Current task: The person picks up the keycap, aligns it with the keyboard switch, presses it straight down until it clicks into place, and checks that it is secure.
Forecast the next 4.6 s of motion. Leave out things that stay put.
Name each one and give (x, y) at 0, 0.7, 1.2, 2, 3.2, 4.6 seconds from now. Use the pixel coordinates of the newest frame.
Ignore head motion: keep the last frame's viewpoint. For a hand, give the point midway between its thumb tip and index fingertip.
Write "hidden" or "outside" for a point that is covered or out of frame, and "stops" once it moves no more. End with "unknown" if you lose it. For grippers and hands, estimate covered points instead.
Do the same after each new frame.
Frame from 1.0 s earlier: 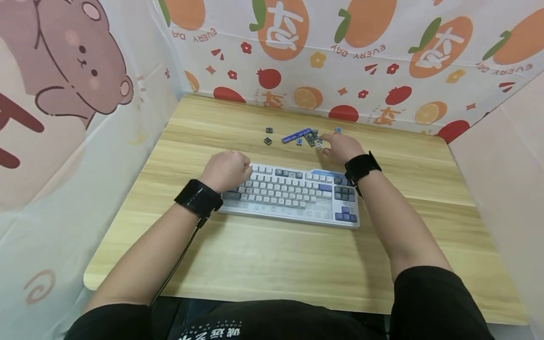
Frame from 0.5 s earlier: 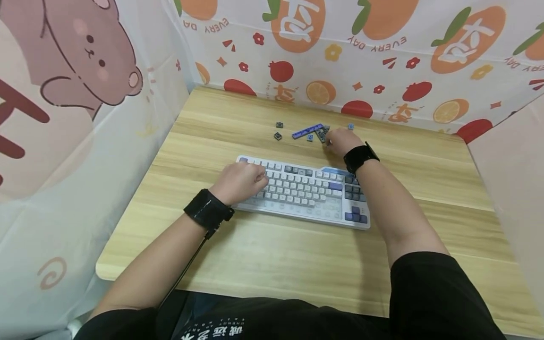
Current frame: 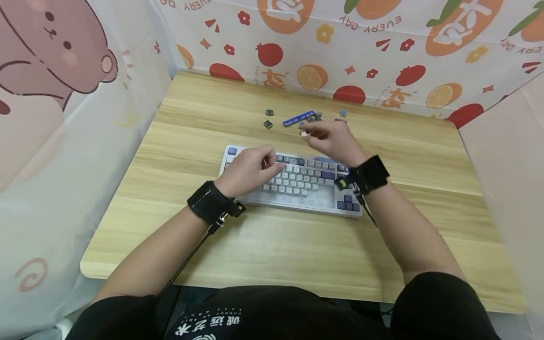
small white keycap: (303, 134) (300, 164) (305, 173) (309, 191) (306, 191) (312, 193)
long gray Shift keycap: (313, 124) (313, 124) (313, 124) (313, 124) (313, 124) (316, 140)
left hand: (264, 168) (285, 165) (290, 178) (292, 191) (290, 196) (284, 207)
right hand: (288, 133) (287, 164) (292, 176) (296, 193) (301, 195) (308, 144)

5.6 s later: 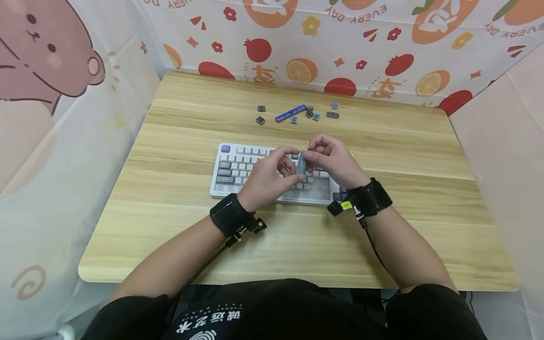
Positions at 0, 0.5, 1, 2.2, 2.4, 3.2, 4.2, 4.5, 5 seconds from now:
long gray Shift keycap: (302, 162) (292, 165) (306, 174) (318, 188) stops
wide gray Enter keycap: (332, 115) (332, 115) (332, 115) (332, 115) (332, 115) (336, 125) (315, 161) (315, 164) (328, 176)
left hand: (287, 165) (284, 169) (293, 177) (292, 187) (288, 189) (286, 199) (294, 157) (294, 163) (291, 170)
right hand: (291, 152) (280, 164) (293, 176) (303, 189) (305, 166) (324, 125) (303, 160) (301, 166) (310, 177)

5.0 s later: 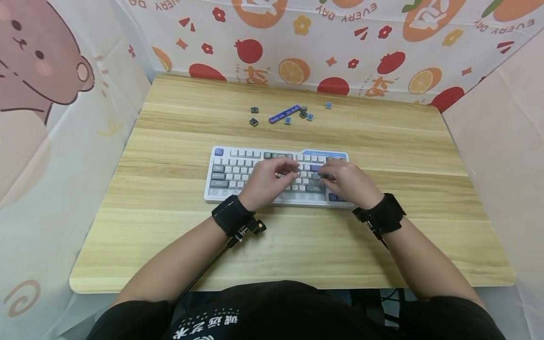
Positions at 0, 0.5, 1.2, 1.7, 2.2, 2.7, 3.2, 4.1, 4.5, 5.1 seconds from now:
small light blue keycap: (288, 121) (288, 121) (288, 121) (288, 121) (288, 121) (287, 131) (286, 143) (260, 173) (227, 183) (214, 189)
left hand: (285, 171) (282, 174) (281, 173) (276, 185) (268, 198) (270, 201) (267, 158) (246, 172) (204, 183) (193, 190)
right hand: (304, 178) (303, 184) (304, 184) (305, 184) (278, 129) (276, 134) (272, 141) (246, 177) (210, 187) (201, 193)

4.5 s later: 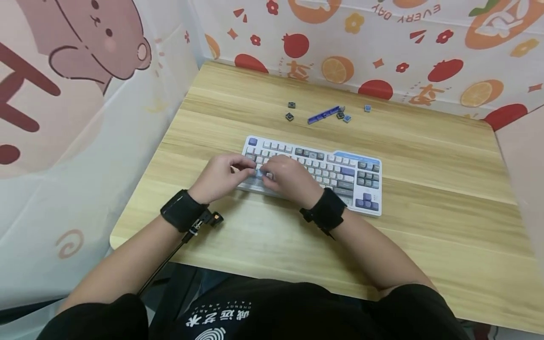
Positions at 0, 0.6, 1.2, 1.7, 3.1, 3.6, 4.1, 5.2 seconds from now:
small light blue keycap: (263, 174) (249, 178) (249, 180) hidden hidden hidden hidden (252, 183)
small dark gray keycap: (289, 116) (289, 116) (289, 116) (289, 116) (288, 121) (292, 139) (286, 160) (245, 180)
left hand: (241, 171) (229, 176) (233, 176) (232, 179) (236, 195) (264, 150) (273, 166) (231, 183)
right hand: (246, 175) (237, 180) (235, 183) (239, 182) (269, 127) (277, 140) (275, 162) (267, 193)

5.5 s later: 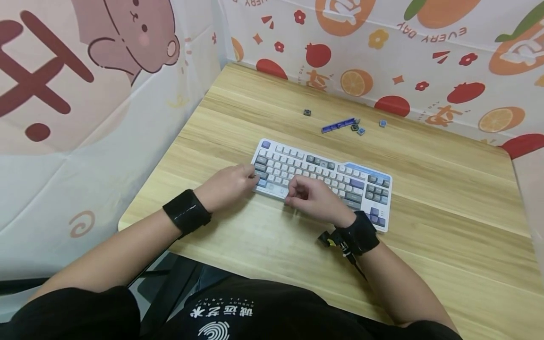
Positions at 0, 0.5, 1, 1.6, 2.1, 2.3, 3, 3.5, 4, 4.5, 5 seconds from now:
purple spacebar keycap: (338, 126) (338, 126) (338, 126) (336, 135) (323, 169) (330, 171) (326, 168) (317, 178) (307, 180) (302, 193) (301, 192)
left hand: (241, 183) (242, 192) (243, 195) (248, 182) (296, 165) (301, 170) (301, 179) (303, 176) (276, 172) (276, 188) (274, 189)
right hand: (273, 200) (281, 191) (326, 124) (317, 135) (313, 153) (319, 155) (322, 152) (294, 167) (296, 183) (290, 195) (293, 196)

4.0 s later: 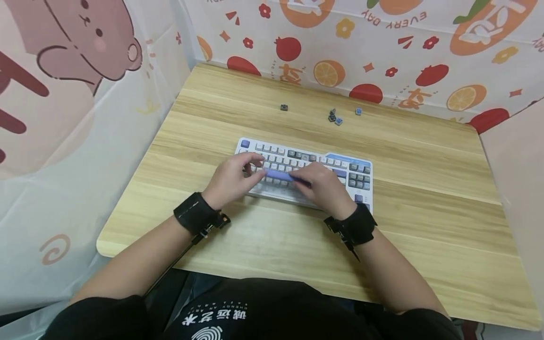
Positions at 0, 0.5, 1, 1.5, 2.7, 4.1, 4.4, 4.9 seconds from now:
purple spacebar keycap: (283, 176) (280, 189) stops
left hand: (254, 170) (256, 187) stops
right hand: (274, 180) (270, 192) (273, 193) (277, 194) (282, 194) stops

